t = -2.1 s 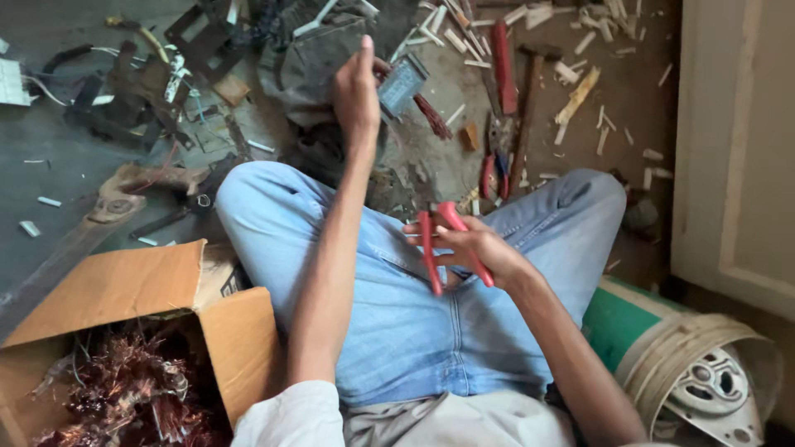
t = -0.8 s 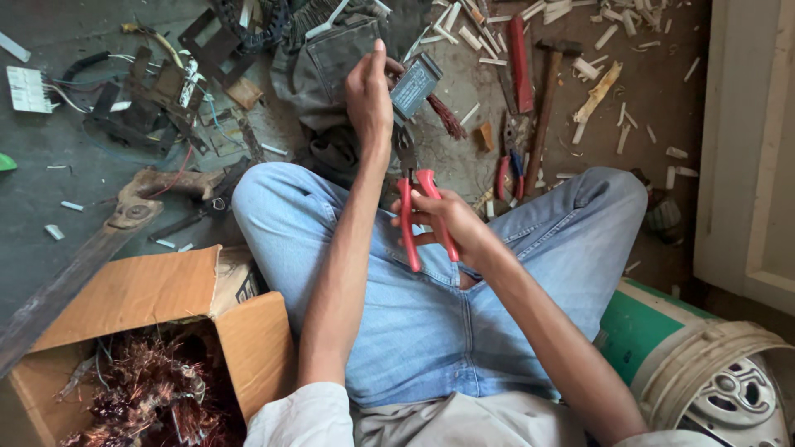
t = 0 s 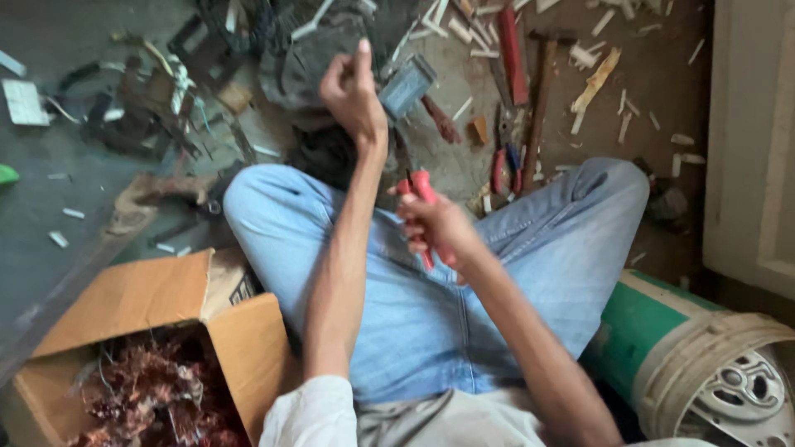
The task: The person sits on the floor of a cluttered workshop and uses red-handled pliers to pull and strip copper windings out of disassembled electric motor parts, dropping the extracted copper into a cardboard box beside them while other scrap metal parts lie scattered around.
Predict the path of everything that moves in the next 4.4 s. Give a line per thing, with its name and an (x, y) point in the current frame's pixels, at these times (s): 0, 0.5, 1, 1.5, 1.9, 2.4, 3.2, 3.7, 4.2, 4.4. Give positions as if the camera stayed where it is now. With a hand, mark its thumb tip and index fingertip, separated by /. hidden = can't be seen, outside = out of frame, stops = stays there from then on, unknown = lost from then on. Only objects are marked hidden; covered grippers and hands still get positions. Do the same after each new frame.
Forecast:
red-handled pliers: (412, 183) (539, 202) (492, 175) outside outside outside (456, 156) (436, 148) (433, 147) (427, 149)
gray motor stator core: (404, 86) (380, 56) (389, 66) (407, 77) (420, 87) (419, 81) (404, 78) (397, 96) (413, 88) (401, 67)
copper wire bundle: (441, 120) (440, 74) (439, 75) (453, 83) (464, 90) (463, 86) (436, 103) hidden hidden hidden
left hand: (355, 45)/(362, 80) (341, 20)/(354, 52) (354, 50)/(352, 52) (366, 49)/(382, 47) (373, 63)/(385, 61) (372, 56)/(387, 55) (400, 43)/(388, 68) (396, 65)/(380, 85) (431, 52)/(392, 69) (420, 39)/(383, 54)
right hand: (414, 202)/(411, 185) (528, 224)/(517, 206) (479, 200)/(463, 180) outside outside outside (467, 158)/(439, 160) (442, 155)/(411, 161) (437, 163)/(422, 162) (413, 174)/(407, 167)

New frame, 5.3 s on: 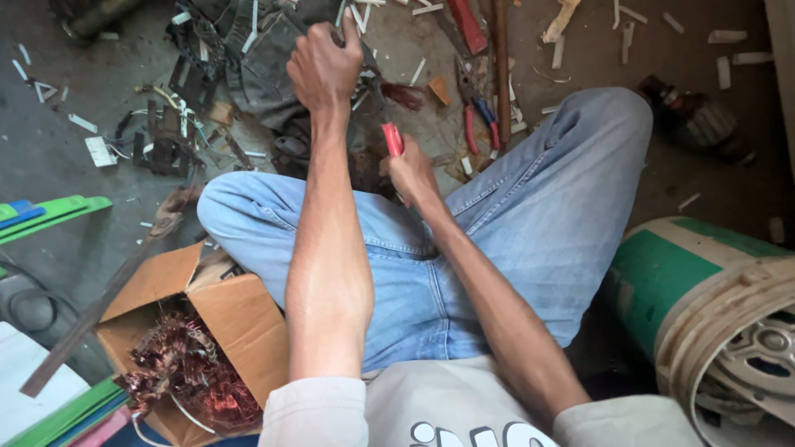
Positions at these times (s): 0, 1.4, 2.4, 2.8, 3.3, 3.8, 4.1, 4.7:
red-handled pliers: (390, 132) (488, 166) outside outside outside (432, 105) (398, 118) (401, 112)
gray motor stator core: (358, 65) hidden (356, 62) (355, 68) (360, 63) (390, 53) (360, 55) (366, 55)
copper wire bundle: (402, 96) hidden (402, 83) (390, 84) (393, 85) (426, 83) (413, 81) (411, 84)
copper wire bundle with white sleeve: hidden (465, 103) outside hidden hidden hidden hidden hidden
right hand: (377, 151)/(378, 140) (485, 225)/(472, 195) outside outside outside (435, 145)/(417, 116) (409, 149)/(385, 136) (400, 132)/(392, 129)

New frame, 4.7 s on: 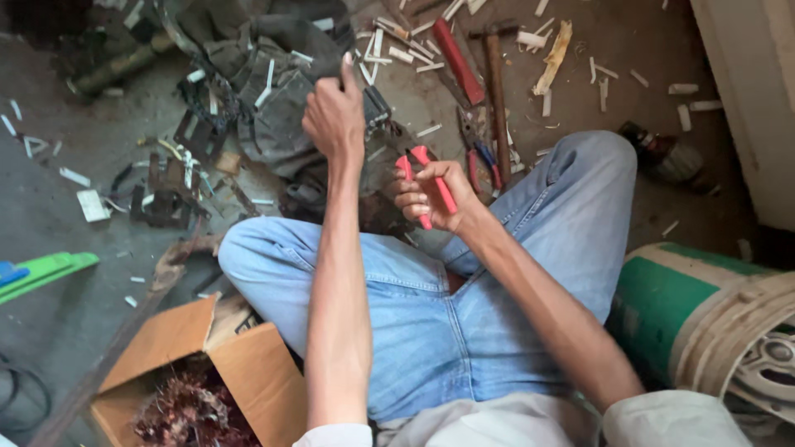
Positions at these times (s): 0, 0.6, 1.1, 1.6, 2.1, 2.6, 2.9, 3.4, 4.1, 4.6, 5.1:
red-handled pliers: (411, 158) (412, 163) (409, 170) (385, 169) (421, 186) (395, 166) (391, 160) (395, 162) (487, 196) (468, 176) outside
gray motor stator core: (370, 107) (367, 107) (368, 112) (339, 116) (380, 95) (379, 97) (381, 95) (379, 93) (358, 69) (370, 60) (382, 59)
copper wire bundle: (417, 132) (416, 135) (397, 129) (380, 123) (409, 123) (413, 125) (414, 126) (410, 127) (468, 141) (466, 109) hidden
left hand: (349, 59)/(342, 93) (341, 51)/(333, 84) (336, 57)/(332, 77) (292, 94)/(325, 118) (375, 61)/(358, 82) (367, 53)/(357, 93) (366, 53)/(358, 94) (361, 52)/(352, 89) (335, 22)/(329, 64) (352, 29)/(343, 68) (386, 43)/(379, 76)
right hand: (411, 176)/(402, 174) (398, 196)/(393, 188) (417, 194)/(405, 185) (388, 218)/(386, 190) (418, 220)/(406, 202) (376, 194)/(371, 171) (375, 190)/(376, 167) (381, 195)/(377, 170) (476, 242)/(471, 217) (467, 232)/(456, 199) outside

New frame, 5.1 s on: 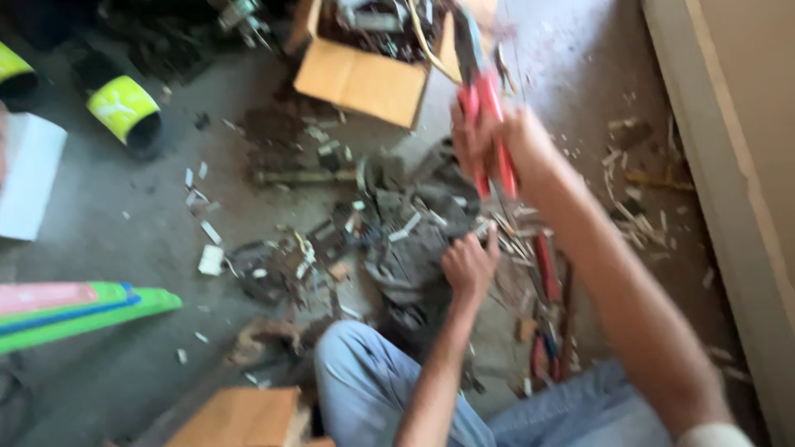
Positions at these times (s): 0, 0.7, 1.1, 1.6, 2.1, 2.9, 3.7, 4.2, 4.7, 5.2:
red-handled pliers: (479, 89) (476, 83) (511, 346) (479, 312) (475, 301) (481, 304) (480, 303) (487, 305) (503, 318) outside
gray motor stator core: (484, 238) (489, 235) (480, 241) (474, 244) (476, 243) (478, 244) (477, 242) (479, 245) (481, 250) (466, 239)
left hand: (493, 230)/(476, 248) (495, 229)/(478, 245) (475, 224)/(465, 243) (466, 224)/(456, 238) (470, 224)/(459, 239) (470, 220)/(456, 237) (470, 220)/(456, 237) (470, 220)/(458, 237) (475, 215)/(460, 229) (461, 197)/(449, 213)
right hand: (472, 134)/(459, 117) (514, 123)/(461, 109) (538, 384)/(486, 346) (485, 349)/(461, 320) (471, 326)/(457, 319) (468, 336)/(463, 319) (478, 330)/(457, 312) (483, 337)/(474, 322) (495, 349)/(486, 334) outside

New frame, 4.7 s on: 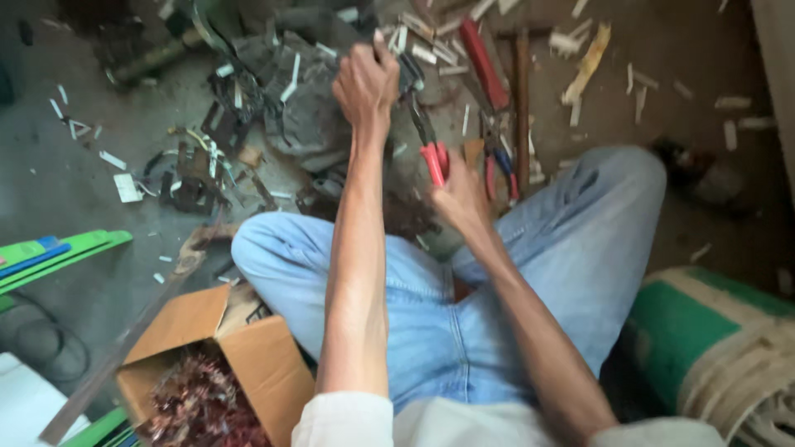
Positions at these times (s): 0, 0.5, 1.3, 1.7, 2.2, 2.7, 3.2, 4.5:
red-handled pliers: (432, 149) (518, 271) outside outside (446, 91) (450, 171) (443, 170) (433, 162)
gray motor stator core: (405, 75) (389, 67) (416, 46) (414, 45) (416, 43) (424, 75) (431, 97) (431, 88)
left hand: (376, 28)/(374, 55) (357, 8)/(358, 39) (400, 18)/(402, 61) (396, 16)/(405, 60) (391, 29)/(394, 57) (407, 46)/(409, 70) (418, 59)/(414, 85) (414, 48)/(406, 77)
right hand: (427, 187)/(420, 173) (522, 322)/(506, 288) outside outside (500, 152)/(424, 107) (485, 200)/(437, 179) (474, 186)/(416, 184) (435, 192)/(410, 174)

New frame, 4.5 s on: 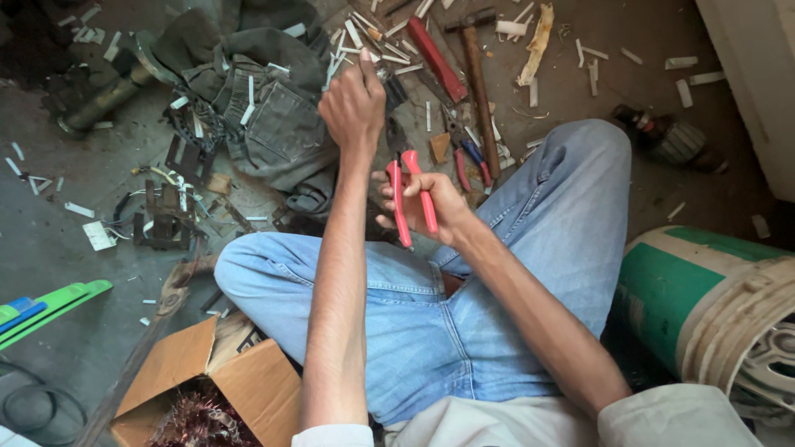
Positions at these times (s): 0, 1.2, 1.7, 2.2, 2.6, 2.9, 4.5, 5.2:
red-handled pliers: (402, 163) (397, 148) (392, 146) (470, 211) (469, 223) (440, 233) hidden hidden
gray motor stator core: (389, 91) (388, 89) (381, 79) (349, 50) (338, 62) stops
left hand: (366, 54)/(364, 83) (364, 52)/(363, 80) (354, 36)/(354, 64) outside/(315, 30) (335, 143)/(344, 135) (417, 162)/(425, 143) outside outside
right hand: (409, 192)/(382, 179) (402, 173)/(385, 166) (384, 190)/(380, 175) (484, 255)/(466, 234) (479, 273)/(462, 246) (455, 282)/(424, 249) unknown

